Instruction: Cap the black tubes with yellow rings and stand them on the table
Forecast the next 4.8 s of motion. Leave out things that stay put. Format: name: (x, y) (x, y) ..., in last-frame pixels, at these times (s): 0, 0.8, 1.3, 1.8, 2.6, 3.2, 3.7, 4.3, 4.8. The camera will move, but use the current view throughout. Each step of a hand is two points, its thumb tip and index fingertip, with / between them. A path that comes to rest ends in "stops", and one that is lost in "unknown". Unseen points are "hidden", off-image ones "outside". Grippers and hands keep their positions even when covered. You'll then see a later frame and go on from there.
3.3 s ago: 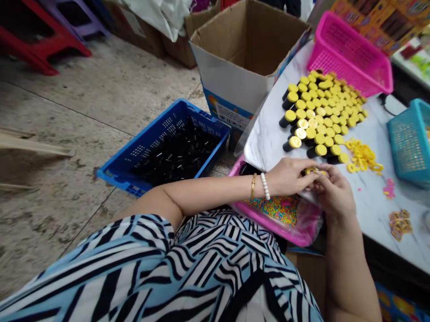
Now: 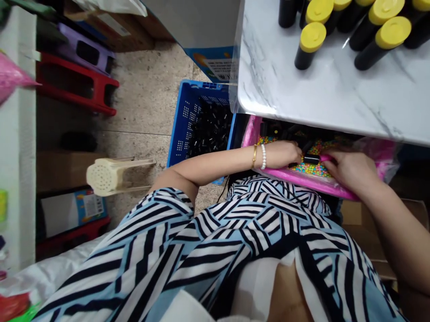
black tube: (309, 159) (315, 160) (353, 96) (354, 104) (379, 101) (379, 100) (380, 108) (381, 86) (376, 101)
yellow ring cap: hidden hidden hidden (427, 85) (428, 82) (398, 93) (401, 92) (404, 70) (391, 96)
left hand: (292, 162)/(294, 166) (312, 166)/(329, 156) (350, 111)/(363, 73) (359, 113)/(366, 87) (386, 116)/(380, 84) (381, 107)/(375, 97) (395, 87)/(385, 98) (411, 90)/(381, 115) (382, 109)/(385, 98)
right hand: (323, 160)/(325, 155) (331, 167)/(331, 157) unknown

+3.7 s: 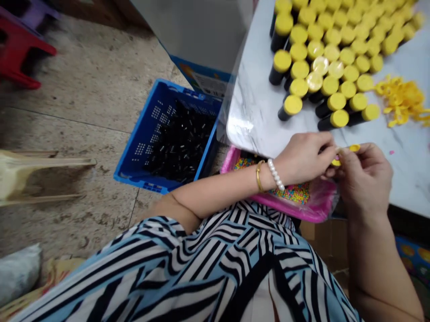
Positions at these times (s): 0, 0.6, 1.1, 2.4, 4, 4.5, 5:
black tube: (331, 165) (332, 151) (329, 158) hidden hidden hidden hidden
yellow ring cap: (343, 157) (345, 145) (337, 157) hidden hidden hidden hidden
bunch of yellow-capped black tubes: (339, 49) (339, 49) (339, 49) (331, 61) (329, 51) (325, 58) (325, 58)
left hand: (340, 154)/(334, 158) (348, 160)/(332, 169) (333, 164)/(334, 156) (294, 131)/(284, 45) unknown
right hand: (340, 152)/(347, 154) (336, 156)/(343, 150) (351, 153)/(345, 151) (309, 119)/(373, 87) (343, 98)/(357, 87) (341, 97)/(354, 89) (334, 99)/(354, 88)

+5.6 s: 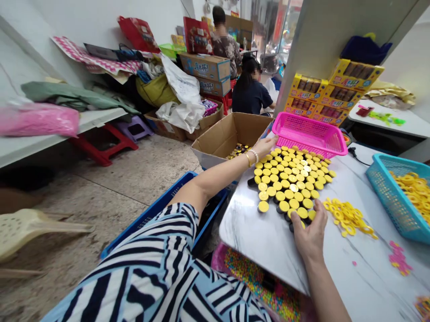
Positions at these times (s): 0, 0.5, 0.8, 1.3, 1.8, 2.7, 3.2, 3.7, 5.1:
bunch of yellow-capped black tubes: (293, 179) (293, 181) (291, 181) (291, 182) (288, 182) (294, 185) (299, 189) (299, 187) (287, 206)
left hand: (282, 137)/(277, 148) (277, 132)/(282, 143) (269, 148)/(271, 150) (272, 155)/(273, 150) (268, 171)/(265, 157) (257, 187)/(258, 183) (262, 183)/(259, 175) (267, 203)/(258, 174) (267, 228)/(271, 204)
right hand: (292, 213)/(316, 200) (287, 213)/(311, 199) (285, 214)/(307, 199) (289, 213)/(309, 199) (289, 215)/(312, 198) (291, 214)/(307, 202) (295, 215)/(314, 203) (283, 214)/(307, 199) (334, 230)/(346, 225)

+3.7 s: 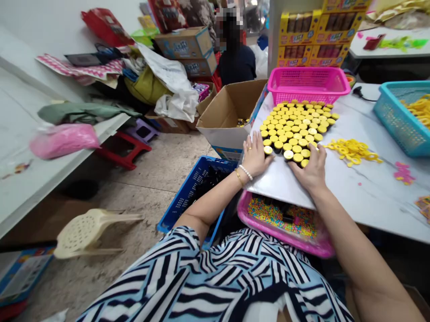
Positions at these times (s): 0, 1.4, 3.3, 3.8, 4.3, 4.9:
black tube: hidden hidden hidden hidden (278, 223) (288, 225)
yellow ring cap: hidden hidden hidden hidden (315, 231) (310, 222)
left hand: (274, 158)/(260, 134) (275, 170)/(276, 152) unknown
right hand: (289, 162)/(310, 145) (340, 168)/(351, 161) unknown

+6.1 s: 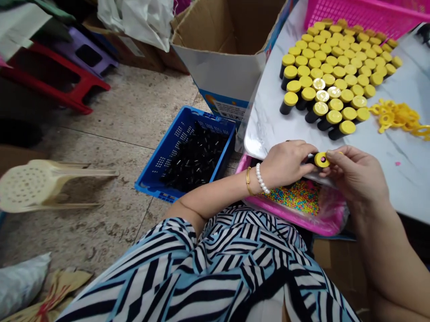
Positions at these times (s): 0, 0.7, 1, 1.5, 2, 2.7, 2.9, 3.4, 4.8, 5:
black tube: (314, 159) (316, 158) (314, 162) (316, 161) (316, 164) (312, 127) stops
yellow ring cap: (322, 160) (323, 156) (320, 160) (324, 158) (321, 161) (320, 121) stops
black tube: hidden hidden hidden hidden hidden hidden hidden (284, 186) (298, 173) (291, 143)
yellow ring cap: hidden hidden hidden hidden hidden hidden (385, 123) (367, 153) (355, 165) (355, 167)
left hand: (316, 166)/(317, 156) (327, 167)/(322, 153) (325, 167)/(321, 158) (328, 166)/(322, 159) (322, 166)/(319, 156) (296, 182)/(298, 179) (277, 185)/(278, 183) (280, 191)/(282, 183) (297, 186)/(299, 172) (292, 155)/(294, 144)
right hand: (326, 154)/(331, 156) (339, 151)/(329, 154) (328, 158)/(324, 159) (349, 162)/(326, 159) (317, 160)/(324, 162) (391, 140)/(386, 135) (378, 133)/(388, 123) (360, 164)/(367, 156) (330, 191)/(354, 163) (334, 196)/(356, 168)

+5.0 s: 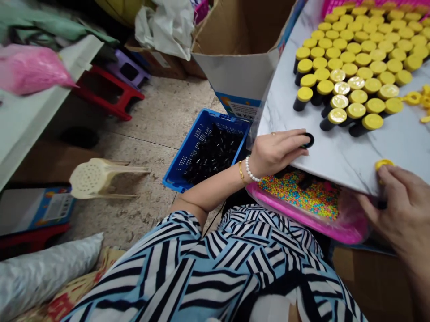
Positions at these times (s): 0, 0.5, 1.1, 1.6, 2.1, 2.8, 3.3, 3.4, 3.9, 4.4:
black tube: (304, 140) (304, 146) (300, 146) (301, 148) (296, 148) (305, 154) (309, 155) (309, 157) (307, 154) (305, 152)
yellow ring cap: (384, 166) (376, 176) (312, 142) (313, 143) (312, 146) (314, 148) (314, 146) (312, 147) (324, 148) (315, 149)
left hand: (306, 153)/(308, 141) (309, 157)/(308, 144) (308, 154)/(303, 144) (309, 157)/(306, 142) (309, 148)/(310, 134) (312, 150)/(308, 143) (310, 149)/(310, 149) (310, 149)/(310, 149) (319, 151)/(318, 139) (305, 151)/(315, 141)
right hand: (357, 199)/(384, 167) (358, 198)/(375, 176) (308, 136)/(309, 138) (307, 135)/(317, 138) (307, 144)/(314, 141) (308, 148)/(317, 140) (309, 142)/(319, 141) (307, 142)/(317, 141) (313, 146)/(321, 146) (310, 146)/(319, 147)

